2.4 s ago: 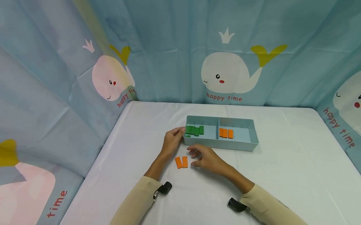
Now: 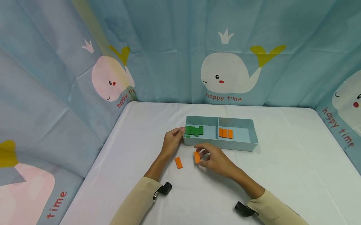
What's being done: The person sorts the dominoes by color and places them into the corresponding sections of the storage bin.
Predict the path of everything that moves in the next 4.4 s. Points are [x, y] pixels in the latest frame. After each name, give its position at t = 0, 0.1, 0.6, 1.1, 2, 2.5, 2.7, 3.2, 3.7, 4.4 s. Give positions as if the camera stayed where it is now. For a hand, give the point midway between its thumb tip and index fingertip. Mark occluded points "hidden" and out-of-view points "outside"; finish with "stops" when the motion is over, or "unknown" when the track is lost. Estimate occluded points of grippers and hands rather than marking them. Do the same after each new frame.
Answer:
orange domino: [197, 157] [199, 156] [212, 148] [223, 142] [234, 132] [235, 130] [235, 130] [235, 132] [236, 133] hidden
right hand: [193, 157] [195, 156] [208, 148] [220, 141] [232, 131] [233, 128] [232, 129] [232, 130] [233, 130] [231, 129]

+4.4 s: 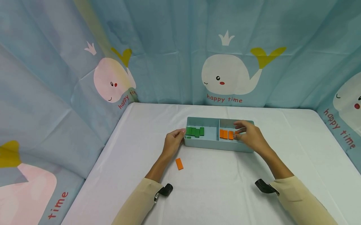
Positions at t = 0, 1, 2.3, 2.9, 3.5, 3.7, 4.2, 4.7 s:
right hand: [232, 130] [219, 137] [190, 160] [181, 162] [176, 164] [176, 165] [176, 164] [179, 164]

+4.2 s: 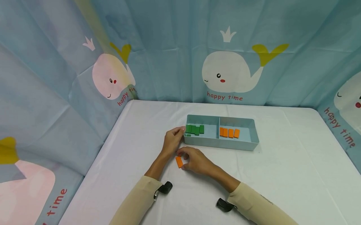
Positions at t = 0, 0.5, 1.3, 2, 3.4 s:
orange domino: [179, 162] [183, 162] [196, 154] [213, 142] [225, 131]
right hand: [175, 162] [179, 163] [192, 154] [210, 142] [223, 130]

